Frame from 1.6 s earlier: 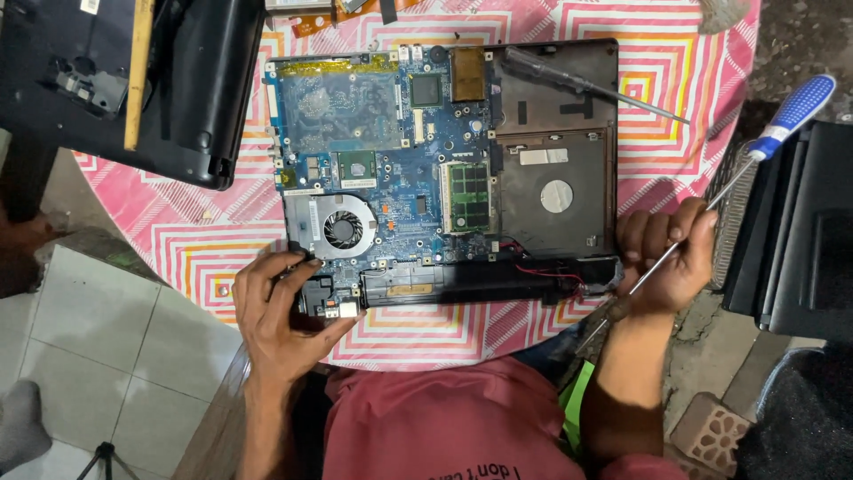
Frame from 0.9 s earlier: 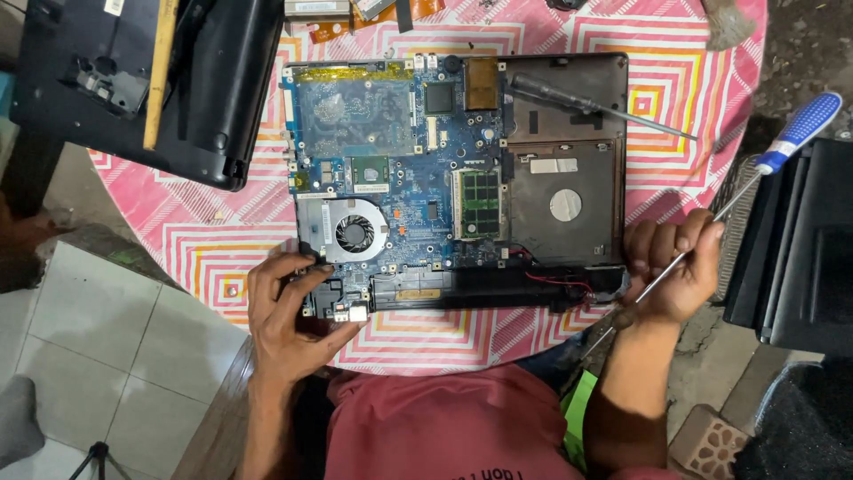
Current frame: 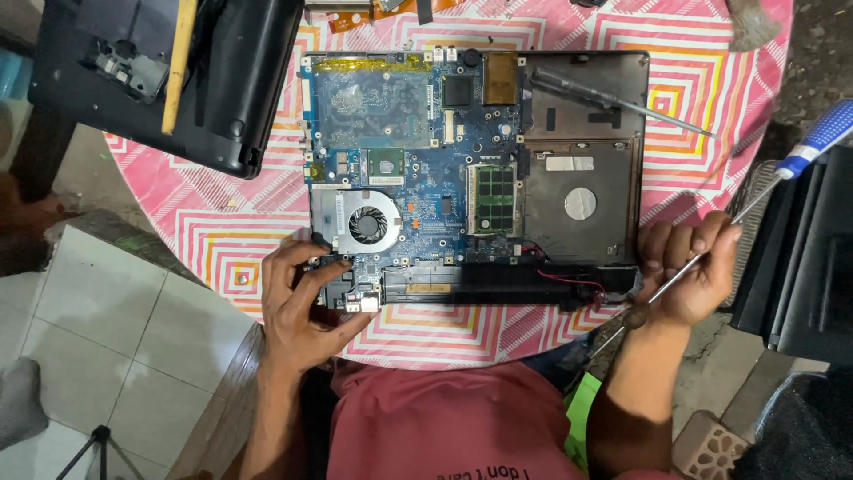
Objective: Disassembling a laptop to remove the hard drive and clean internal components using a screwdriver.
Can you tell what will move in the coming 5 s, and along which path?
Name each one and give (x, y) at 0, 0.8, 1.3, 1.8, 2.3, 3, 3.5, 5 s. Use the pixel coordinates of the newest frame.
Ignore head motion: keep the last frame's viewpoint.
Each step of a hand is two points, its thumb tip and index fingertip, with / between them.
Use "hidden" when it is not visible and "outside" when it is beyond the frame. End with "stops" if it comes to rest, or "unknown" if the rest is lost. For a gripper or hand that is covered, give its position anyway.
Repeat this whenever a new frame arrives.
long blue-handled screwdriver: (737, 220) (751, 205) (511, 21) (514, 8) outside (496, 38) (460, 52) (563, 32)
left hand: (374, 303)/(343, 266) (376, 293)/(364, 242) (443, 132)/(451, 124) (444, 132)/(454, 121) (438, 130)/(456, 115) (447, 143)/(444, 134) (444, 148)/(428, 149) (430, 155)/(448, 125)
right hand: (736, 227)/(695, 251) (839, 193)/(790, 193) (500, 3)/(508, 23) unknown

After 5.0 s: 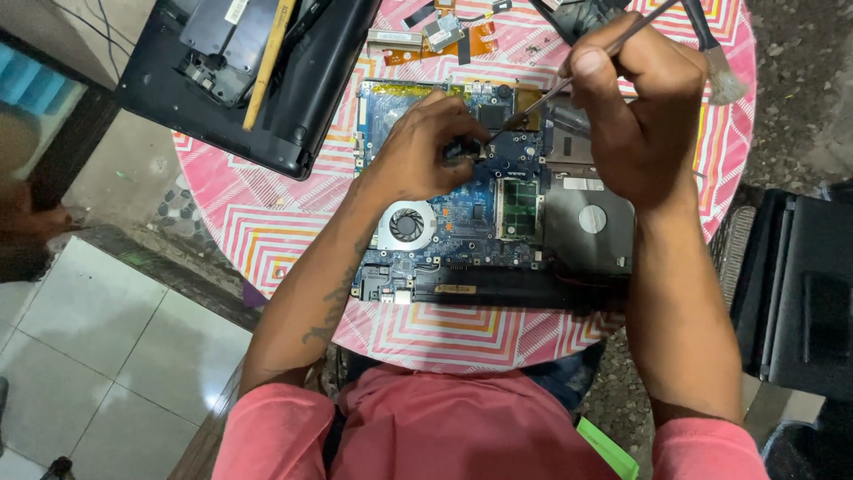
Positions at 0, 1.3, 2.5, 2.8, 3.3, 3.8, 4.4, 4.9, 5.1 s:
long blue-handled screwdriver: (606, 51) (792, 273) (676, 258) (678, 250) (716, 219) (696, 208) (765, 185) (741, 157) (708, 148)
clear-handled screwdriver: (650, 144) (650, 144) (650, 144) (650, 144) (650, 144) (620, 152) (707, 109) (675, 114) (667, 120)
left hand: (467, 164)/(485, 140) (508, 83)/(506, 75) (374, 216)/(357, 191) stops
right hand: (585, 44)/(577, 85) (776, 278)/(758, 262) (643, 269)/(640, 275) (642, 276)/(635, 276) (657, 212)/(683, 234) (646, 215)/(667, 237) (724, 176)/(724, 212) (696, 170)/(699, 167) (687, 174)/(684, 155)

